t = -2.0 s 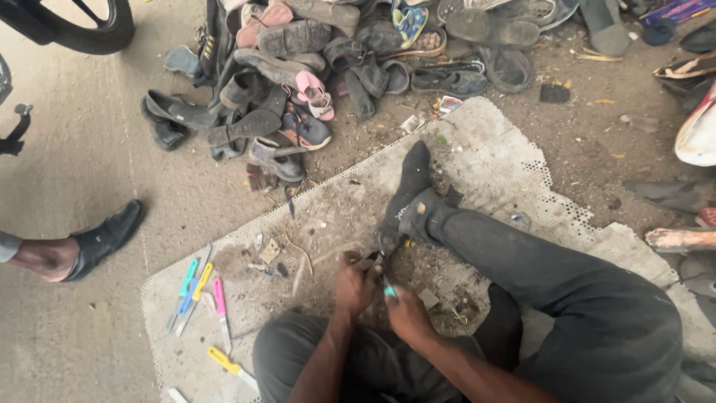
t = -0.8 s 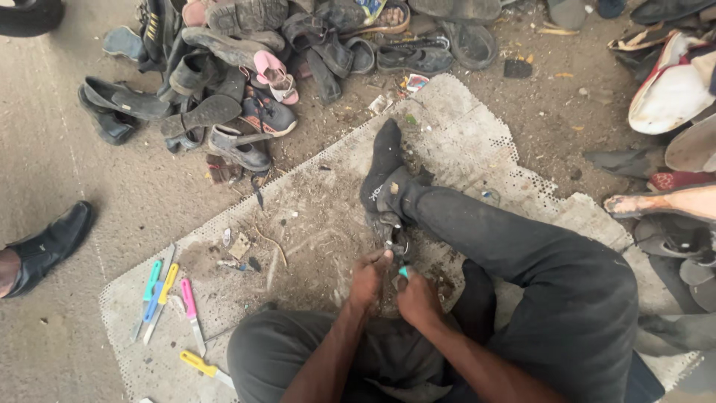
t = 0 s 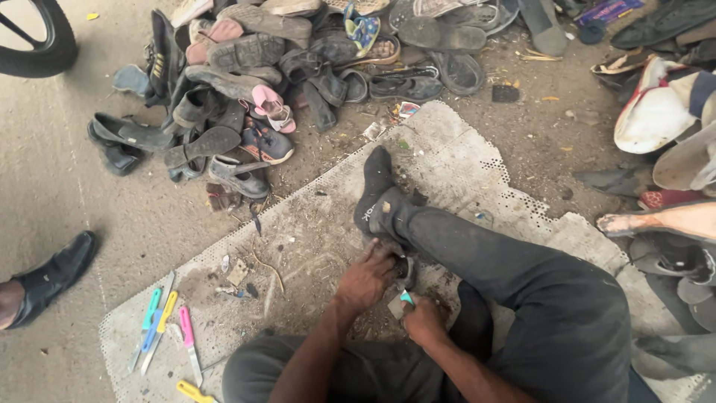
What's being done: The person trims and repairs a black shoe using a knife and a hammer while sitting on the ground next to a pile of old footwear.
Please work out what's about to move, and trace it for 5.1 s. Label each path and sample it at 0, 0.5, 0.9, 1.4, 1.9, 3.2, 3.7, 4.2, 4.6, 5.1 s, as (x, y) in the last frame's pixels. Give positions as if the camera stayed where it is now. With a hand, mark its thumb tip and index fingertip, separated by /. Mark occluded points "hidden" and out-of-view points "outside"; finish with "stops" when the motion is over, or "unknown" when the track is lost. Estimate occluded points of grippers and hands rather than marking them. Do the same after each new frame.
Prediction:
teal-handled knife: (405, 296) (399, 269) (404, 297) (377, 266) (375, 261) (388, 289) (385, 315) (392, 312) (384, 270) hidden
worn black shoe: (395, 263) (349, 267) (354, 270) (349, 279) (353, 262) (356, 248) (362, 268) (369, 269) (368, 277) (365, 281)
left hand: (388, 282)/(395, 273) (386, 264)/(382, 263) (382, 256)/(377, 256) (360, 248)/(354, 252) (362, 249)/(356, 255) (371, 254)/(355, 249) (356, 251)/(349, 251) (346, 259)/(346, 253) (359, 271)/(350, 266) (356, 273)/(354, 267)
right hand: (401, 300)/(403, 297) (401, 275)/(403, 273) (407, 300)/(413, 302) (384, 273)/(381, 263) (374, 269)/(377, 266) (389, 296)/(390, 292) (384, 327)/(389, 322) (390, 323)/(393, 320) (389, 276)/(383, 263) (399, 286)/(384, 265)

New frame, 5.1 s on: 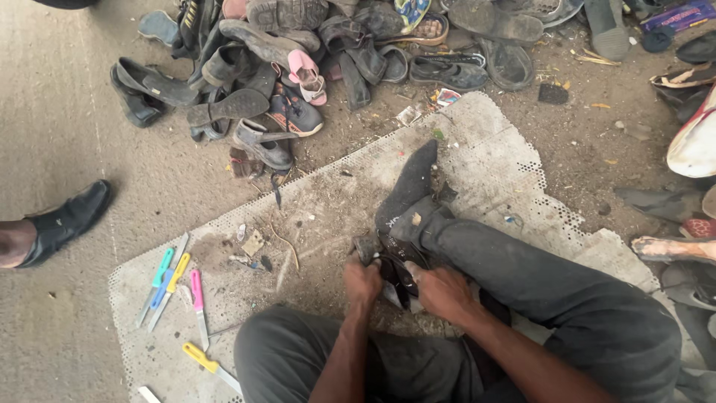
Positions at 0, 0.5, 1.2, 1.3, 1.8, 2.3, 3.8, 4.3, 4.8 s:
teal-handled knife: hidden hidden hidden hidden (454, 299) (449, 298) (429, 291) (421, 282) (447, 280)
worn black shoe: (384, 272) (376, 282) (372, 305) (364, 321) (366, 262) (410, 278) (379, 261) hidden hidden
black shoe sole: hidden (405, 265) (405, 265) (405, 265) (405, 265) (405, 265) (405, 265) (405, 265) (416, 287)
left hand: (376, 263)/(373, 257) (368, 271)/(361, 267) (372, 306)/(359, 294) (367, 319)/(353, 304) (375, 269)/(365, 254) (413, 294)/(400, 259) (370, 270)/(367, 256) (494, 242)/(488, 222) (404, 284)/(410, 297)
right hand: (422, 284)/(407, 260) (432, 312)/(417, 288) (419, 301)/(408, 287) (441, 316)/(432, 303) (460, 304)/(457, 290) (456, 303)/(452, 289) (436, 298)/(428, 280) (437, 299)/(436, 286) (432, 283)/(443, 297)

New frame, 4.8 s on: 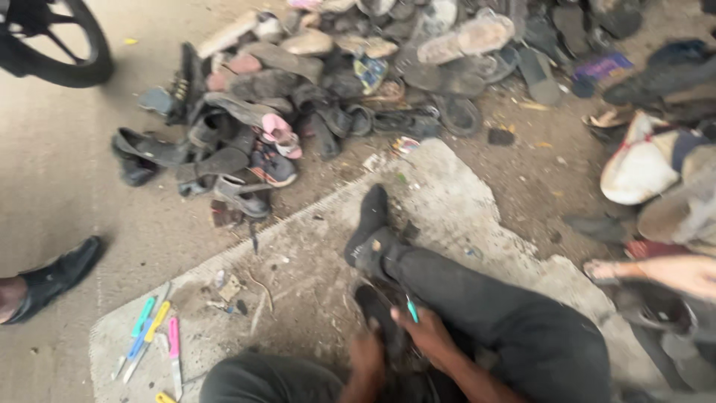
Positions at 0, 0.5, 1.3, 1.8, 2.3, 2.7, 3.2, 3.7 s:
teal-handled knife: (411, 308) (470, 191) (372, 235) (373, 238) (372, 276) (366, 294) (375, 300) (340, 282)
black shoe sole: (383, 317) (428, 167) hidden hidden hidden hidden hidden hidden
dusty gray-black strap shoe: (243, 197) (243, 197) (249, 194) (294, 265) (329, 268) (316, 275) stops
left hand: (376, 317)/(384, 330) (268, 279)/(275, 292) (240, 192)/(238, 180) (294, 268)/(288, 263) (330, 277)/(331, 278) (322, 279)/(326, 277) (328, 280)/(327, 280) (329, 281)/(328, 282)
right hand: (397, 312)/(408, 325) (426, 233)/(435, 231) (378, 233)/(392, 237) (380, 235)/(391, 239) (360, 279)/(374, 288) (373, 303)/(382, 302) (372, 313)/(379, 318) (342, 291)/(346, 285)

